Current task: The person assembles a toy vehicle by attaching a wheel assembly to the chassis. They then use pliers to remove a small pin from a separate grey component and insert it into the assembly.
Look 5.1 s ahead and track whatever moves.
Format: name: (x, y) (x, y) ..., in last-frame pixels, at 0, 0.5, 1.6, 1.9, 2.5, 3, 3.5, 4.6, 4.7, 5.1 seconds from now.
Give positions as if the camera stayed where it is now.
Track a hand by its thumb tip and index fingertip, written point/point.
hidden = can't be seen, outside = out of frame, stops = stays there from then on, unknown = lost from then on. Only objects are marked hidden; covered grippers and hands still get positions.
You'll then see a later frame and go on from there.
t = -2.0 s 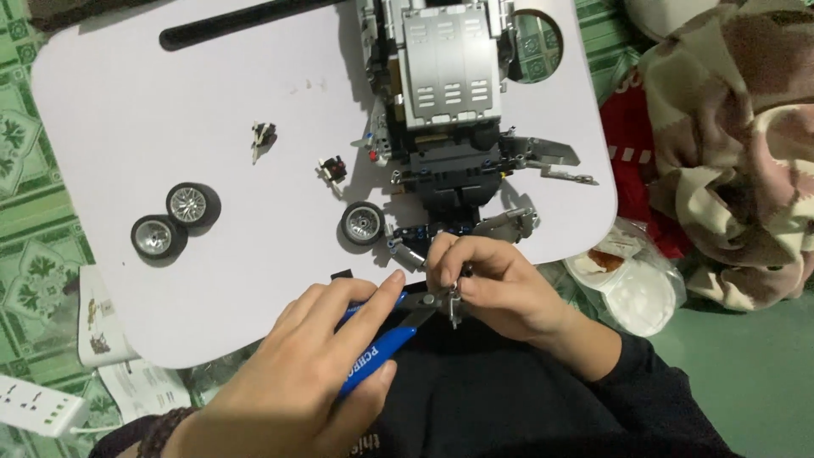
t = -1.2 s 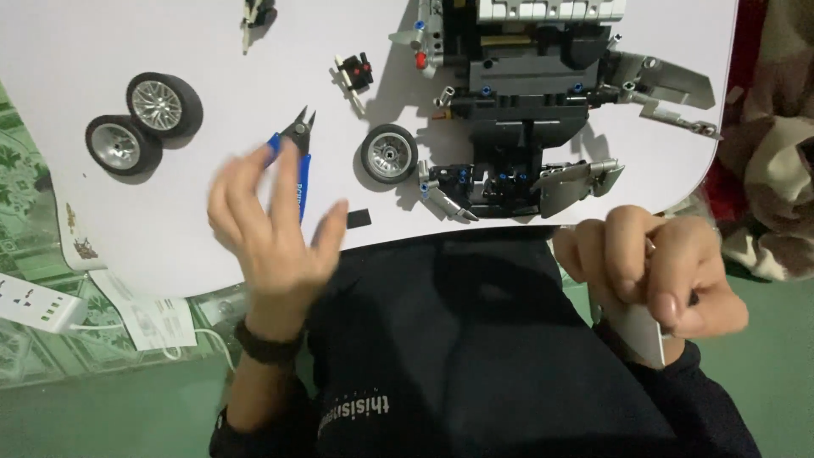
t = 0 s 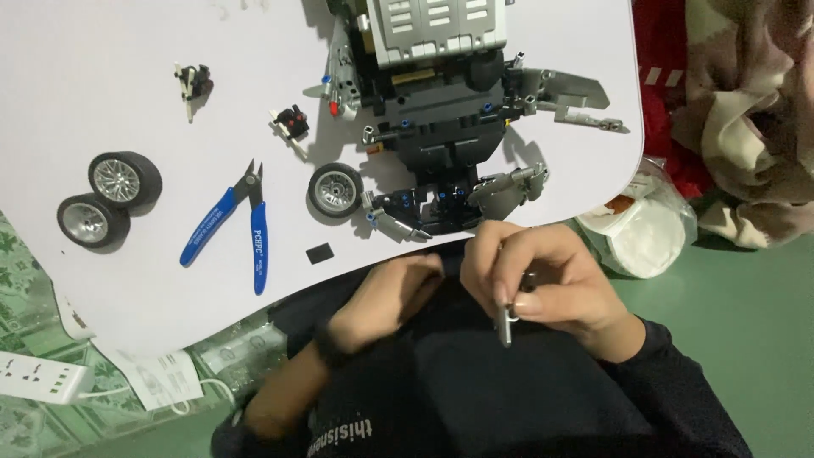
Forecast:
small grey and black toy panel assembly: (509, 313) (450, 328) (438, 331) (447, 330) (455, 303) (469, 297) (459, 297) (449, 297) stops
left hand: (436, 280)/(435, 281) (429, 352)/(428, 338) (428, 309)/(407, 300) (419, 299)/(413, 309) (416, 309)/(404, 298) (435, 296)/(431, 282) (435, 302)/(441, 285) (428, 300)/(423, 291) (426, 304)/(422, 295) (423, 310)/(429, 290)
right hand: (521, 312)/(508, 304) (457, 330)/(452, 324) (448, 342)/(421, 304) (452, 342)/(413, 294) (459, 312)/(455, 275) (473, 304)/(470, 268) (462, 307)/(458, 268) (450, 309)/(445, 273) stops

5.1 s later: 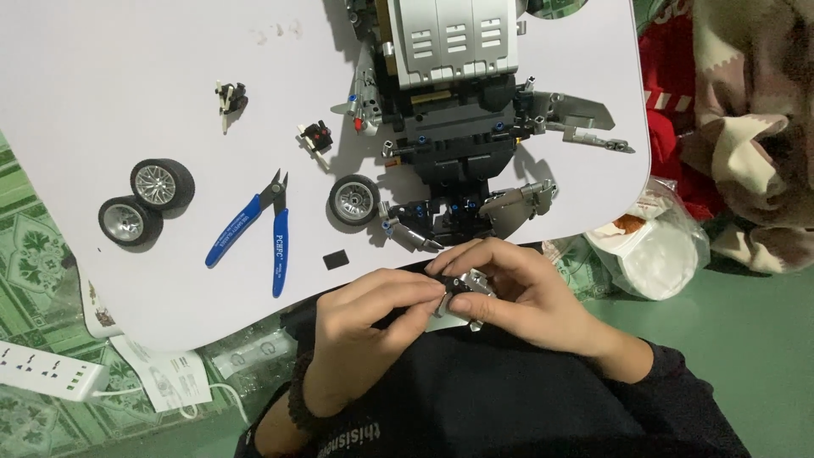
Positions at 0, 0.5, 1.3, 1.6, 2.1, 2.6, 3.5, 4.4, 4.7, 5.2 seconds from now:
left hand: (431, 310)/(437, 291) (428, 300)/(429, 287) (435, 300)/(438, 285) (433, 297)/(438, 292) (428, 305)/(428, 293) (417, 303)/(416, 302) (429, 301)/(429, 291) (427, 300)/(427, 296) (429, 307)/(438, 297) (435, 299)/(440, 291)

